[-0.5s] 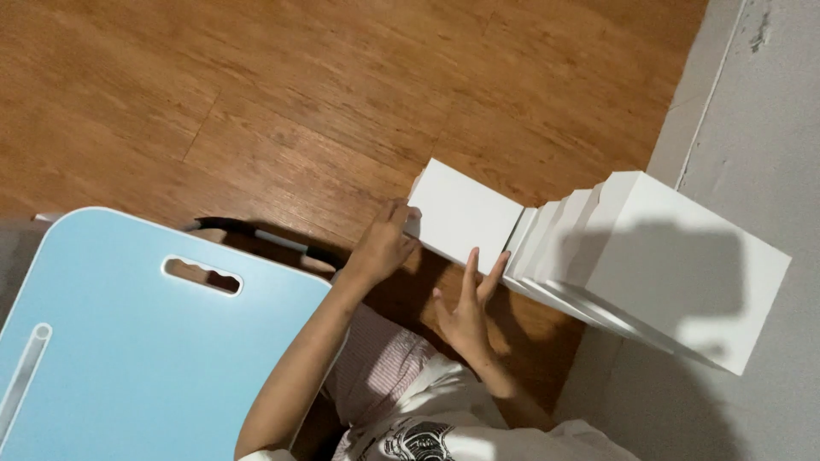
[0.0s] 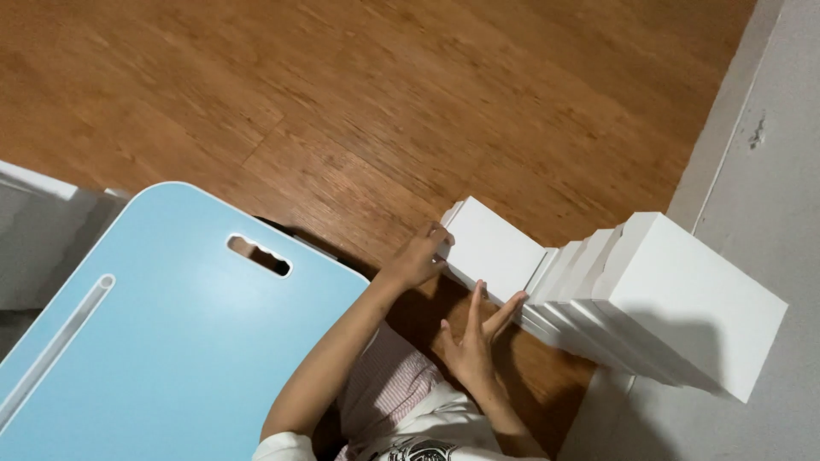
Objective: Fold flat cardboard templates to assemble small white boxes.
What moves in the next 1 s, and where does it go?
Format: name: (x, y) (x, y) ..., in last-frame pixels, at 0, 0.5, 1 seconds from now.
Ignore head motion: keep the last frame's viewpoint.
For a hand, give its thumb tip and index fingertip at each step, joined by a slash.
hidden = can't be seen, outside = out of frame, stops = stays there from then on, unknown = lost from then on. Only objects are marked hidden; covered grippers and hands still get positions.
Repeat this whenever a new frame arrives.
small white cardboard box: (492, 251) (474, 270) (474, 270)
left hand: (443, 263)/(452, 244) (320, 326)/(325, 315) outside
right hand: (443, 321)/(480, 281) (323, 434)/(309, 415) outside

